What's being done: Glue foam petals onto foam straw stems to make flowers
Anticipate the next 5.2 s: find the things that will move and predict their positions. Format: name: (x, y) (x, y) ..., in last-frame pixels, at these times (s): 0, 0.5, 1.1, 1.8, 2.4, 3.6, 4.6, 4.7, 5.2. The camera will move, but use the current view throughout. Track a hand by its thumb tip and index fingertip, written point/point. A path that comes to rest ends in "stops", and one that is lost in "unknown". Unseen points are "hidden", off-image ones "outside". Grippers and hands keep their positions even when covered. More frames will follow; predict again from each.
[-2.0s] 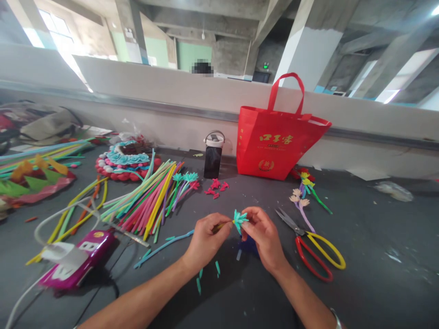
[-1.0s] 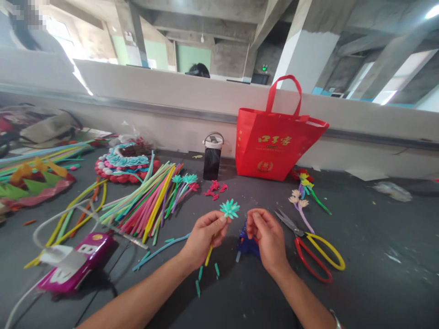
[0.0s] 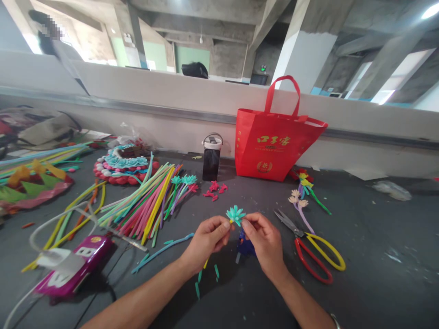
teal foam flower on yellow stem: (233, 219) (230, 219) (225, 214) (234, 221) (235, 223) (233, 221) (214, 208) stops
blue hot glue gun: (246, 244) (246, 244) (246, 244) (246, 244) (246, 244) (246, 244) (245, 243) (247, 241) (248, 232)
left hand: (232, 221)/(234, 231) (229, 220)/(230, 230) (224, 216)/(227, 225) (234, 225)/(232, 235) (234, 226)/(233, 234) (233, 224)/(231, 234) (214, 210)/(217, 214) (215, 210)/(217, 215) (218, 212)/(219, 217)
right hand: (244, 222)/(243, 224) (253, 216)/(251, 220) (262, 211)/(258, 215) (242, 227)/(239, 225) (246, 223)/(243, 228) (242, 223)/(242, 228) (256, 251)/(249, 230) (257, 249)/(253, 225) (247, 238)/(248, 218)

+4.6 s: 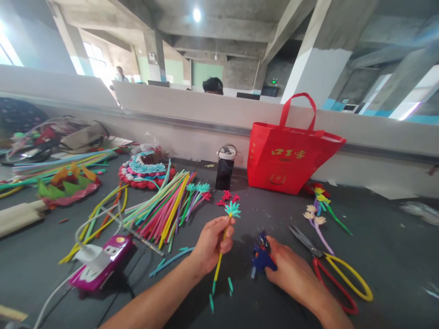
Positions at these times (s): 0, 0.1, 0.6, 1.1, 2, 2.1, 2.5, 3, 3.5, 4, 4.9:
teal foam flower on yellow stem: (230, 217) (230, 217) (232, 219) (241, 225) (243, 225) (244, 225) (243, 225) (243, 225) (243, 225) (234, 218) (229, 217)
blue hot glue gun: (262, 256) (264, 254) (270, 244) (281, 248) (280, 248) (280, 248) (279, 248) (279, 248) (278, 247) (280, 250) (261, 260)
left hand: (231, 219)/(234, 223) (232, 219)/(234, 224) (234, 221)/(235, 227) (242, 227)/(242, 235) (243, 229)/(244, 238) (243, 228)/(244, 238) (244, 229)/(244, 237) (243, 228)/(244, 237) (243, 228)/(243, 237) (233, 222)/(235, 227) (232, 222)/(232, 225)
right hand: (271, 266)/(263, 242) (273, 264)/(268, 237) (264, 250)/(264, 230) (270, 264)/(274, 234) (267, 259)/(271, 244) (266, 259)/(270, 244) (265, 258)/(270, 246) (266, 257)/(271, 248) (265, 256)/(270, 247) (263, 254)/(282, 227) (236, 282)/(232, 287)

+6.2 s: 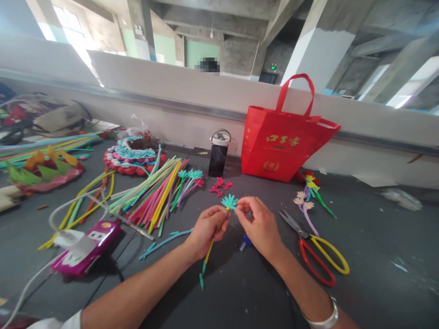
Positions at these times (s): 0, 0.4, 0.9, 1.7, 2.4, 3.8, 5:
right hand: (239, 209)/(237, 206) (241, 211)/(238, 203) (241, 211)/(243, 198) (242, 212)/(245, 194) (243, 205)/(247, 194) (255, 203)/(254, 208) (236, 216)/(234, 205)

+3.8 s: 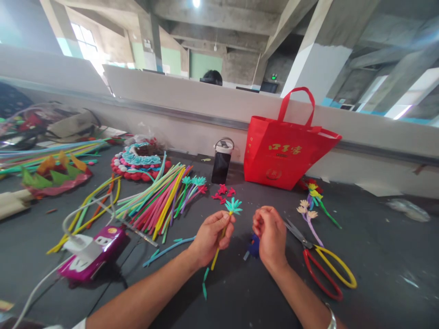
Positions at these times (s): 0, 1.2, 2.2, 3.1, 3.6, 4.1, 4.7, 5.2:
teal foam flower on yellow stem: (231, 212) (231, 214) (233, 214) (227, 209) (232, 213) (234, 215) (230, 209) (224, 204)
left hand: (231, 216)/(234, 222) (232, 217)/(229, 223) (235, 217)/(233, 222) (226, 213)/(226, 218) (229, 217)/(229, 222) (230, 217)/(229, 225) (228, 214)/(228, 220) (225, 209)/(227, 213)
right hand: (259, 211)/(258, 216) (241, 224)/(239, 213) (242, 221)/(243, 214) (248, 216)/(247, 208) (248, 218)/(243, 208) (241, 222)/(246, 204) (239, 219)/(246, 201) (244, 215)/(248, 201)

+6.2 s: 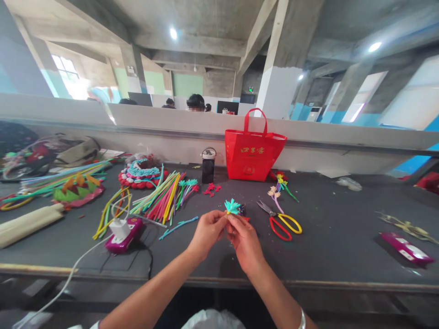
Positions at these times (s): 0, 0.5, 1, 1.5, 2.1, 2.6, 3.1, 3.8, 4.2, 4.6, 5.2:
teal foam flower on yellow stem: (230, 210) (242, 208) (259, 207) (245, 210) (208, 205) (205, 210) (210, 210) (205, 211) (207, 215) (207, 218) (204, 222)
left hand: (232, 216)/(230, 224) (241, 216)/(240, 226) (258, 210)/(255, 220) (247, 218)/(240, 226) (206, 211)/(204, 219) (205, 218)/(201, 224) (211, 217)/(207, 225) (203, 217)/(205, 228) (206, 224)/(207, 234) (206, 226)/(206, 235) (205, 229)/(206, 238)
right hand: (231, 217)/(227, 217) (246, 212)/(238, 212) (260, 210)/(255, 215) (244, 219)/(243, 226) (221, 215)/(221, 232) (207, 219)/(208, 226) (227, 218)/(226, 229) (232, 226)/(234, 242) (231, 238)/(229, 243) (227, 236)/(225, 239) (224, 238)/(222, 245)

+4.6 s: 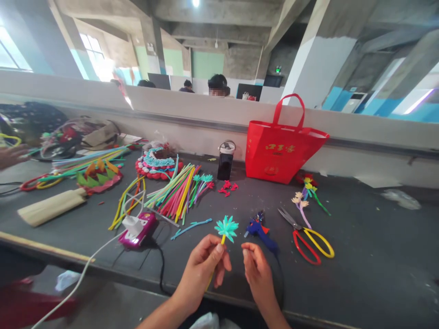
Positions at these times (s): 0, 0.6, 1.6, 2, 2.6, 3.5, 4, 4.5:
teal foam flower on yellow stem: (225, 233) (221, 237) (224, 268) (225, 278) (230, 265) (220, 249) (195, 196) hidden
left hand: (224, 245)/(223, 253) (222, 248)/(222, 256) (215, 265)/(220, 268) (216, 273)/(220, 274) (216, 267)/(220, 269) (210, 259)/(211, 264) (195, 207)/(193, 212) unknown
right hand: (245, 252)/(241, 251) (241, 252)/(237, 257) (248, 251)/(240, 249) (234, 255)/(234, 265) (265, 254)/(266, 275) (268, 254)/(263, 264) (253, 267)/(248, 268) (248, 268)/(245, 273)

